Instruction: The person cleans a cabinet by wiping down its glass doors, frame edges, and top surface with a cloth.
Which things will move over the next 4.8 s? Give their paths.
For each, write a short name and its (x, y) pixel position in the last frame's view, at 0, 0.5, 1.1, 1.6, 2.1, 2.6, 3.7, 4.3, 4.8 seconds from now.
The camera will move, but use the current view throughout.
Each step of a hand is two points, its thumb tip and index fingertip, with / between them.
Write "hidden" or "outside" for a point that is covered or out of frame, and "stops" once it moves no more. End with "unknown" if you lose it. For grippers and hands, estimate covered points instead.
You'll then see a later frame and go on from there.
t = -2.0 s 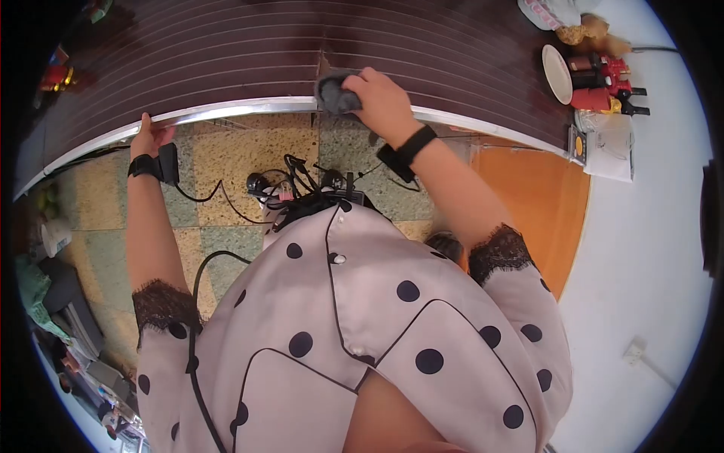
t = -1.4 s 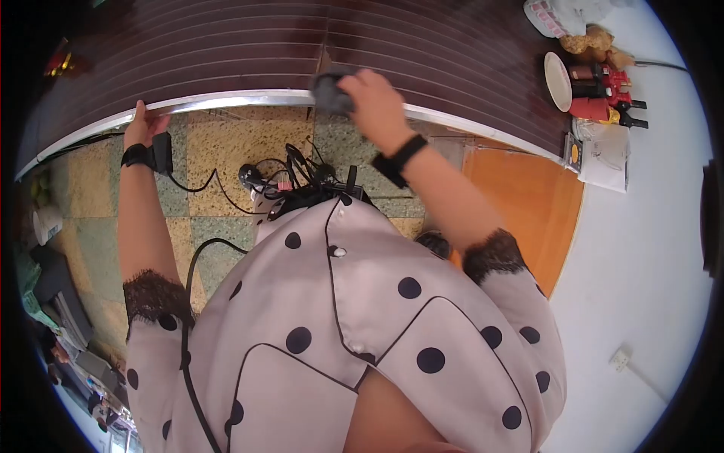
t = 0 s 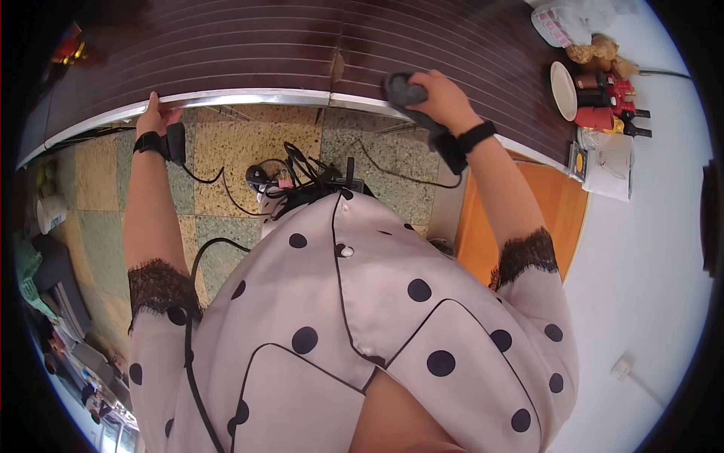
gray cleaning cloth: (403, 92) (402, 89) (374, 86) (385, 86) (376, 86) (378, 86) (336, 79) stops
right hand: (410, 106)/(412, 83) (406, 104)/(408, 82) (385, 102)/(387, 79) (388, 102)/(396, 80) (381, 101)/(387, 79) (383, 102)/(389, 80) (338, 99)/(350, 78) (334, 104)/(349, 78) (337, 106)/(347, 80)

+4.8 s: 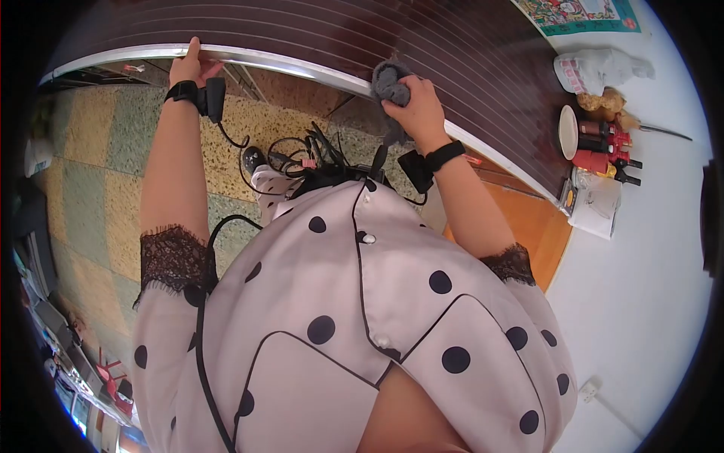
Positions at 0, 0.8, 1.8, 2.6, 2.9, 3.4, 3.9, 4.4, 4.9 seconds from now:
gray cleaning cloth: (389, 85) (392, 84) (400, 84) (387, 83) (393, 85) (387, 83) (412, 93) (417, 88) (426, 94)
right hand: (385, 105)/(400, 83) (387, 102)/(404, 81) (395, 101)/(412, 81) (385, 102)/(402, 79) (389, 105)/(408, 81) (388, 101)/(402, 80) (406, 107)/(423, 89) (412, 101)/(428, 83) (423, 110)/(440, 94)

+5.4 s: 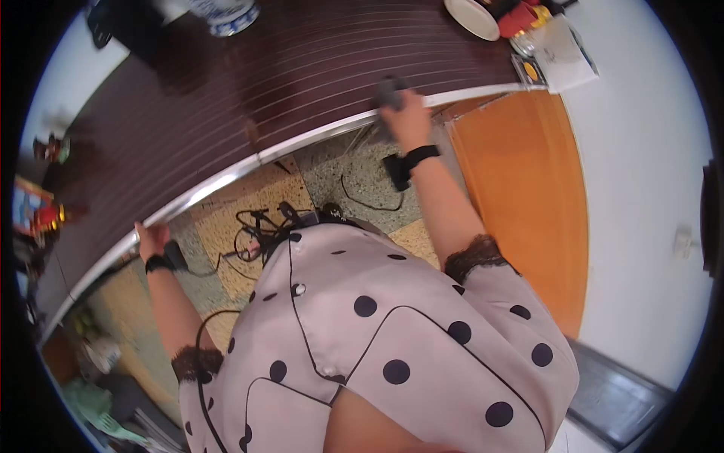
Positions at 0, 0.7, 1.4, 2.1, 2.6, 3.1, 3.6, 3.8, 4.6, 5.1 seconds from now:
gray cleaning cloth: (388, 95) (452, 88) (427, 103) (355, 131) (302, 155) (289, 161) (340, 183) (356, 185) (347, 194) (352, 201)
left hand: (133, 222)/(155, 221) (193, 206)/(175, 200) (211, 196)/(189, 196) stops
right hand: (385, 110)/(401, 95) (444, 96)/(458, 90) (417, 106)/(434, 105) (338, 136)/(356, 134) (319, 141)/(325, 140) (309, 148)/(312, 144) (343, 185)/(354, 180) (365, 181)/(385, 178) (362, 199)/(362, 193) (366, 180)/(368, 181)

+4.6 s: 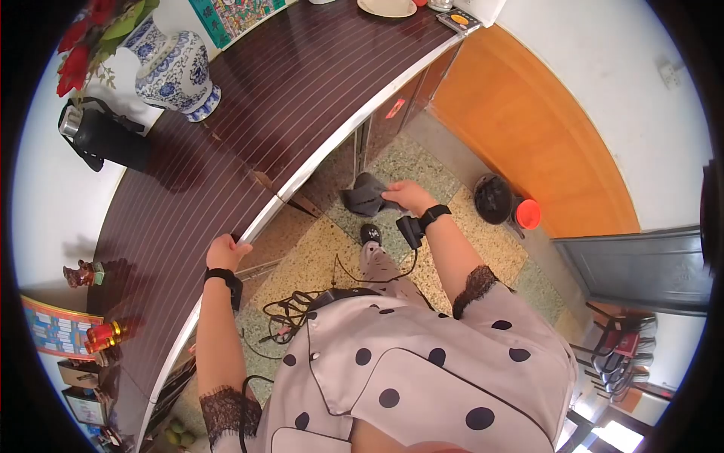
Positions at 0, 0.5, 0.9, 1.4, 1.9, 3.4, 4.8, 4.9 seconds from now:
gray cleaning cloth: (366, 196) (373, 198) (330, 157) (318, 165) (324, 157) (328, 171) (307, 174) (303, 179)
right hand: (381, 192)/(379, 189) (375, 172)/(378, 176) (336, 160)/(341, 156) (318, 179)/(320, 170) (326, 168)/(328, 161) (310, 191)/(309, 184) (312, 178)/(315, 166) (309, 182)/(310, 174)

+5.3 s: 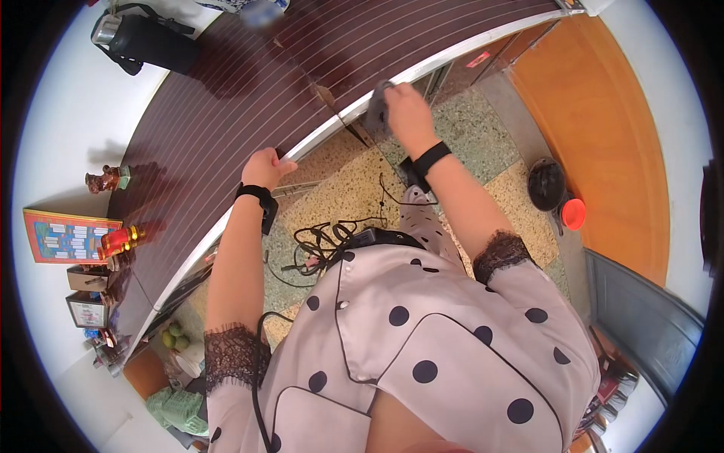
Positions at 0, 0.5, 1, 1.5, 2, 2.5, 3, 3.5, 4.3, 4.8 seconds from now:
gray cleaning cloth: (379, 106) (385, 108) (392, 86) (405, 80) (401, 85) (413, 79) (420, 79) (414, 85) (408, 91) (424, 70)
right hand: (392, 101)/(388, 96) (397, 98)/(394, 96) (400, 91)/(399, 89) (400, 93)/(397, 90) (409, 87)/(408, 85) (424, 82)/(422, 76) (430, 77)/(427, 73) (426, 81)/(423, 76) (424, 85)/(421, 80) (417, 69)/(439, 64)

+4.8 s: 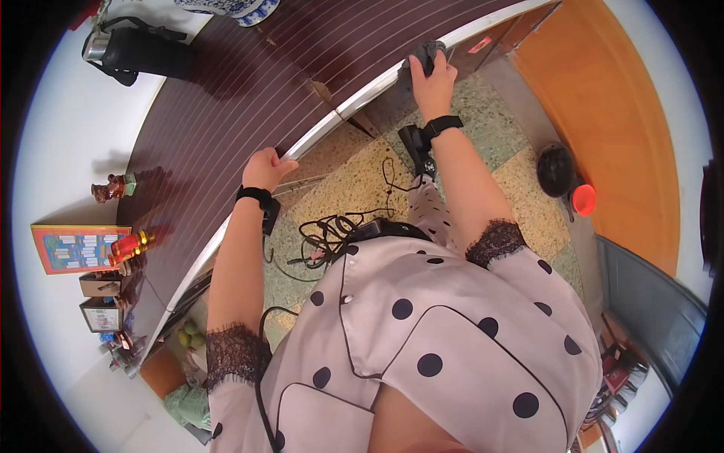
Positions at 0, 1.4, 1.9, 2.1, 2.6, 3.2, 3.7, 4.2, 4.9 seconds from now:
gray cleaning cloth: (421, 59) (368, 109) (377, 93) (370, 108) (373, 106) (366, 96) (372, 92) (428, 51) (432, 59)
right hand: (414, 58)/(437, 51) (359, 129)/(370, 110) (365, 117)/(378, 96) (361, 125)/(374, 106) (360, 125)/(370, 109) (366, 121)/(367, 103) (376, 111)/(375, 96) (427, 64)/(431, 60) (422, 76)/(430, 65)

